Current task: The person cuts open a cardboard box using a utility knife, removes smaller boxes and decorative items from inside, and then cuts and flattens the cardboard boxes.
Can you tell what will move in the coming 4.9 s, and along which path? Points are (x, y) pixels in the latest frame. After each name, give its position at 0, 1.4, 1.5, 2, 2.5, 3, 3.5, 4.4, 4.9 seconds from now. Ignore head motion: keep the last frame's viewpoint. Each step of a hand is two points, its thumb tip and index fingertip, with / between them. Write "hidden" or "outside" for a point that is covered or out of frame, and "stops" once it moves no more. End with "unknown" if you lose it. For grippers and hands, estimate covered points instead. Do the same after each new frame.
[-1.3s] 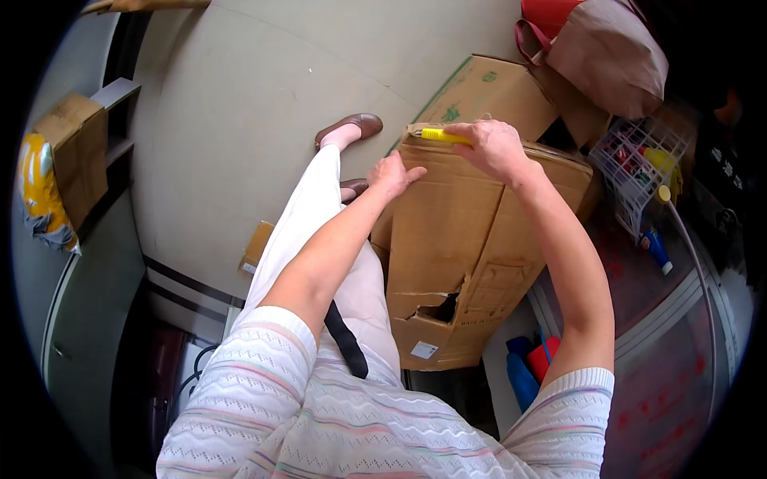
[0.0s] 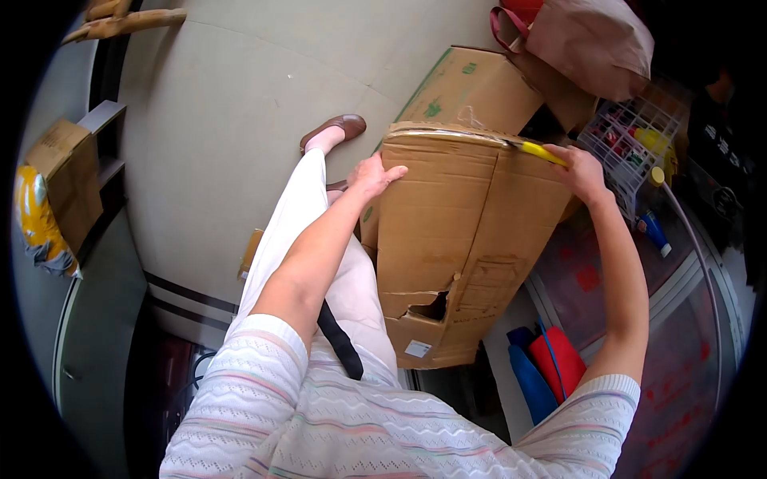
large long cardboard box: (461, 239) (486, 233) (483, 235) (468, 240) (471, 273) (482, 297) (496, 305) (494, 334) (469, 327)
yellow utility knife: (545, 154) (476, 241) (468, 258) (451, 292) (454, 331) (459, 363) (494, 290) (597, 296) (580, 317)
left hand: (407, 172)/(385, 157) (443, 117)/(440, 118) (443, 118)/(439, 119) (397, 125)/(393, 120) (379, 134)/(395, 110) (446, 336)/(448, 328) (435, 364)/(440, 361) (367, 388)/(368, 382) (313, 349)/(322, 348)
right hand: (564, 165)/(554, 148) (468, 244)/(477, 245) (459, 261)/(469, 260) (439, 288)/(442, 284) (442, 329)/(444, 327) (444, 363)/(446, 361) (465, 299)/(528, 292) (585, 310)/(594, 307) (568, 322)/(575, 324)

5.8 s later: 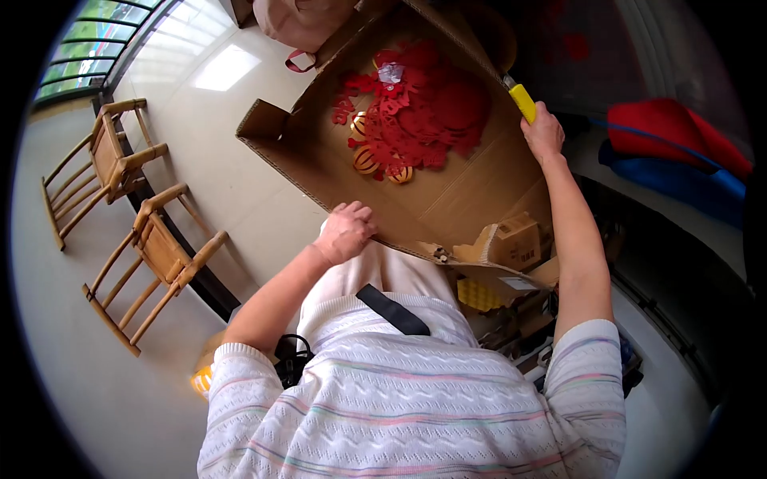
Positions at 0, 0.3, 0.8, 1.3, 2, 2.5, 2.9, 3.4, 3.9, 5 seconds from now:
large long cardboard box: (425, 156) (435, 166) (457, 184) (480, 195) (497, 211) (507, 211) (506, 208) (504, 199) (500, 193) (475, 177)
yellow utility knife: (524, 103) (518, 124) (525, 186) (541, 181) (562, 312) (559, 292) (555, 297) (553, 297) (545, 325) (510, 239)
small printed cardboard box: (514, 242) (514, 242) (514, 242) (514, 242) (514, 242) (514, 242) (514, 242) (514, 242) (514, 242) (494, 231)
left hand: (370, 239)/(369, 234) (370, 221)/(371, 213) (384, 233)/(392, 204) (480, 270)/(495, 248) (493, 265)/(492, 259) (496, 284)/(496, 277) (488, 286)/(490, 281) (480, 279)/(481, 273) (478, 286)/(481, 280) (477, 277)/(481, 275)
right hand: (524, 118)/(536, 111) (514, 138)/(529, 131) (525, 204)/(534, 191) (544, 199)/(548, 187) (559, 318)/(568, 301) (556, 300)/(564, 283) (554, 305)/(561, 289) (550, 304)/(555, 292) (540, 324)/(542, 322) (508, 246)/(507, 239)

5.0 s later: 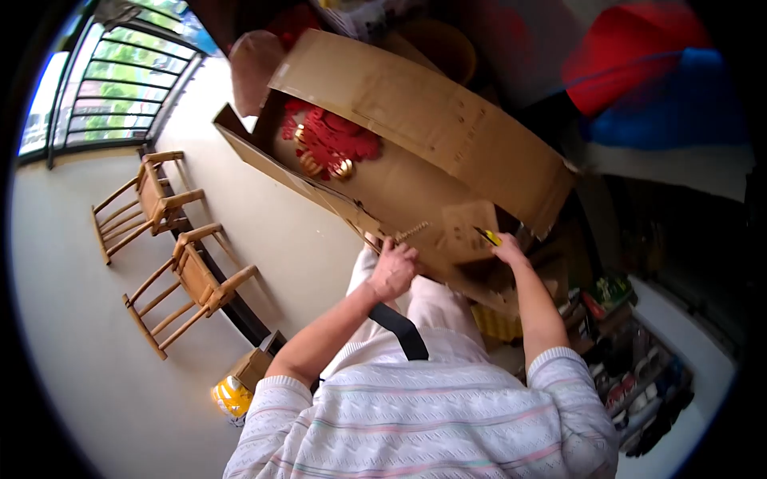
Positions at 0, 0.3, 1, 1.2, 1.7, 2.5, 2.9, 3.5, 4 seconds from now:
yellow utility knife: (493, 238) (479, 244) (578, 290) (574, 289) (560, 286) (534, 280) (521, 273) (527, 275) (474, 254)
small printed cardboard box: (469, 231) (458, 232) (530, 248) (522, 283) (482, 270) (466, 255) (461, 250) (444, 205) (407, 198)
left hand: (409, 275)/(417, 273) (406, 274)/(419, 270) (464, 258)/(495, 186) (465, 303)/(540, 193) (462, 251)/(507, 184) (456, 216)/(460, 200) (438, 221)/(450, 203) (423, 236)/(424, 135) (403, 226)/(417, 158)
right hand: (491, 248)/(490, 240) (475, 253)/(476, 247) (568, 296)/(561, 276) (564, 311)/(558, 285) (482, 286)/(481, 266) (526, 269)/(512, 265) (518, 261)/(504, 252) (536, 255)/(533, 244) (464, 248)/(470, 241)

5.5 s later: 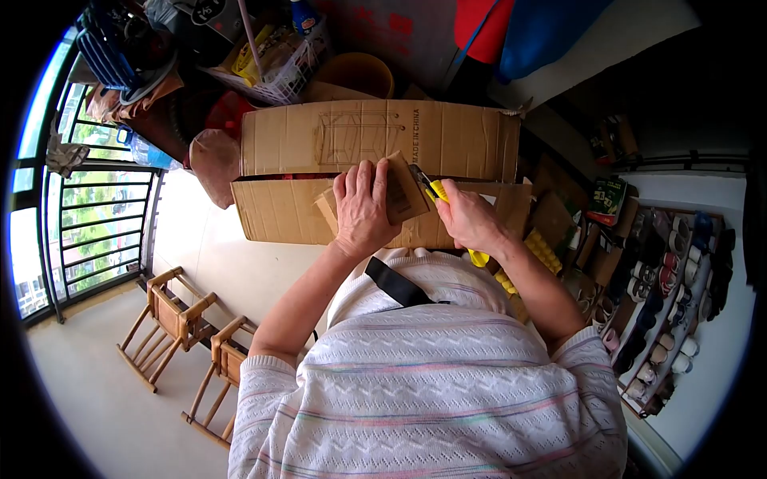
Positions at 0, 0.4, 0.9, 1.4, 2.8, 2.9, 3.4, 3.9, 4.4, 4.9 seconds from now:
yellow utility knife: (448, 204) (446, 229) (482, 209) (438, 208) (479, 263) (478, 261) (473, 268) (479, 288) (452, 249) (465, 214)
small printed cardboard box: (383, 194) (375, 192) (387, 201) (392, 218) (366, 218) (367, 219) (373, 222) (369, 223) (373, 225) (383, 231)
left hand: (392, 216)/(383, 159) (385, 211)/(386, 157) (356, 229)/(361, 143) (349, 241)/(378, 158) (320, 234)/(331, 179) (321, 235)/(333, 177) (323, 239)/(340, 172) (322, 240)/(334, 179) (325, 245)/(344, 177) (334, 246)/(363, 176)
right hand: (440, 201)/(447, 197) (440, 226)/(449, 228) (474, 213)/(461, 190) (443, 215)/(415, 182) (477, 250)/(457, 227) (474, 248)/(455, 225) (468, 258)/(450, 236) (470, 281)/(449, 257) (460, 257)/(436, 226) (450, 241)/(452, 180)

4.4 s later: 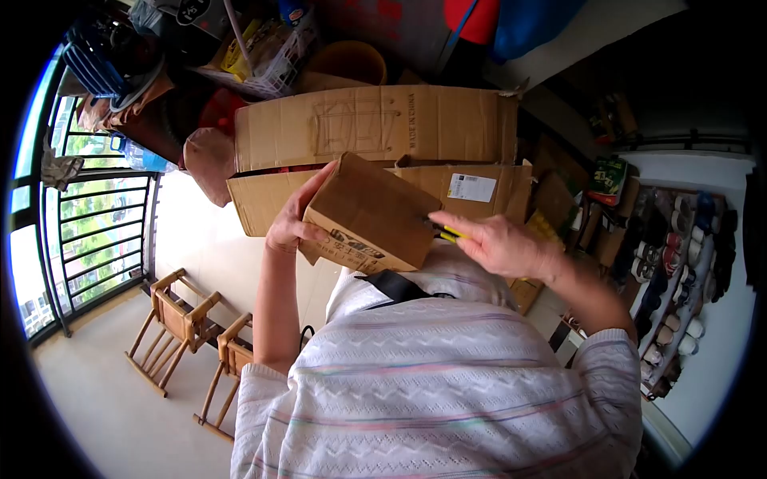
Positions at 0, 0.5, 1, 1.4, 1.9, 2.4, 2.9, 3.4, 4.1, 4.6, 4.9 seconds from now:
yellow utility knife: (453, 235) (465, 198) (424, 197) (424, 195) (488, 231) (452, 224) (441, 232) (432, 190) (466, 153) (393, 190) (420, 170)
small printed cardboard box: (370, 214) (381, 220) (374, 225) (373, 224) (381, 222) (393, 182) (380, 190) (379, 199) (369, 216) (361, 181) (369, 175)
left hand: (321, 238)/(338, 166) (330, 239)/(356, 164) (330, 244)/(358, 173) (329, 239)/(360, 172) (329, 236)/(365, 168) (388, 173)/(374, 118) (351, 181)/(336, 135) (363, 183)/(365, 148) (358, 197)/(361, 175) (343, 177)/(323, 147) (341, 182)/(326, 157)
right hand: (461, 243)/(435, 211) (450, 227)/(449, 163) (421, 225)/(405, 164) (424, 225)/(406, 162) (440, 208)/(419, 170) (434, 182)/(433, 144) (418, 197)/(415, 156) (426, 199)/(408, 178) (459, 160)/(451, 134) (385, 209)/(383, 157) (421, 178)/(405, 140)

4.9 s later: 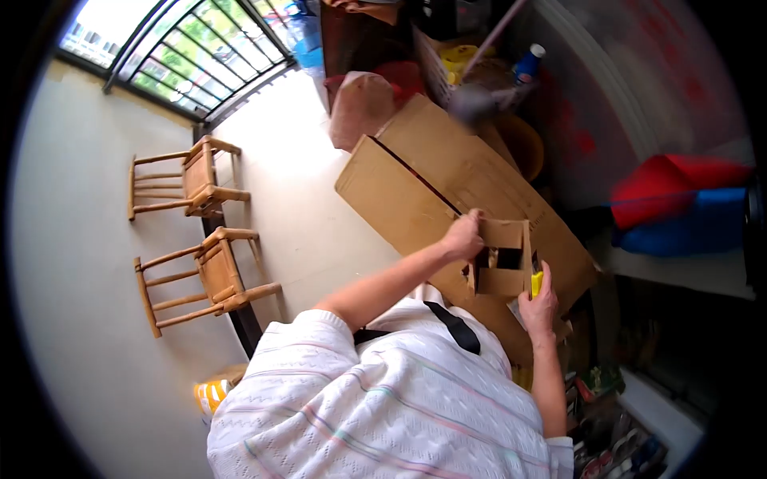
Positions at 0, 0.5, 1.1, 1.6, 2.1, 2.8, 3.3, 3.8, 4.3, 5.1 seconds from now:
yellow utility knife: (536, 285) (530, 284) (532, 306) (530, 311) (522, 311) (526, 344) (509, 415) (502, 420) (494, 424) (496, 424)
small printed cardboard box: (501, 256) (497, 286) (497, 292) (484, 283) (475, 280) (520, 289) (532, 364) (523, 365) (507, 379) (491, 381)
left hand: (477, 240)/(480, 212) (478, 302)/(487, 290) (489, 282)/(494, 257) (469, 251)/(476, 250) (457, 251)/(465, 249) (461, 263)/(462, 256) (525, 326)/(523, 327) (508, 329)/(499, 338) (491, 401)/(514, 393) (463, 389)/(460, 380)
right hand: (530, 290)/(546, 260) (523, 288)/(529, 268) (525, 310)/(524, 295) (523, 318)/(522, 296) (507, 311)/(517, 309) (541, 325)/(538, 322) (530, 400)/(527, 401) (518, 407)/(515, 405) (509, 409)/(504, 409) (509, 412)/(506, 414)

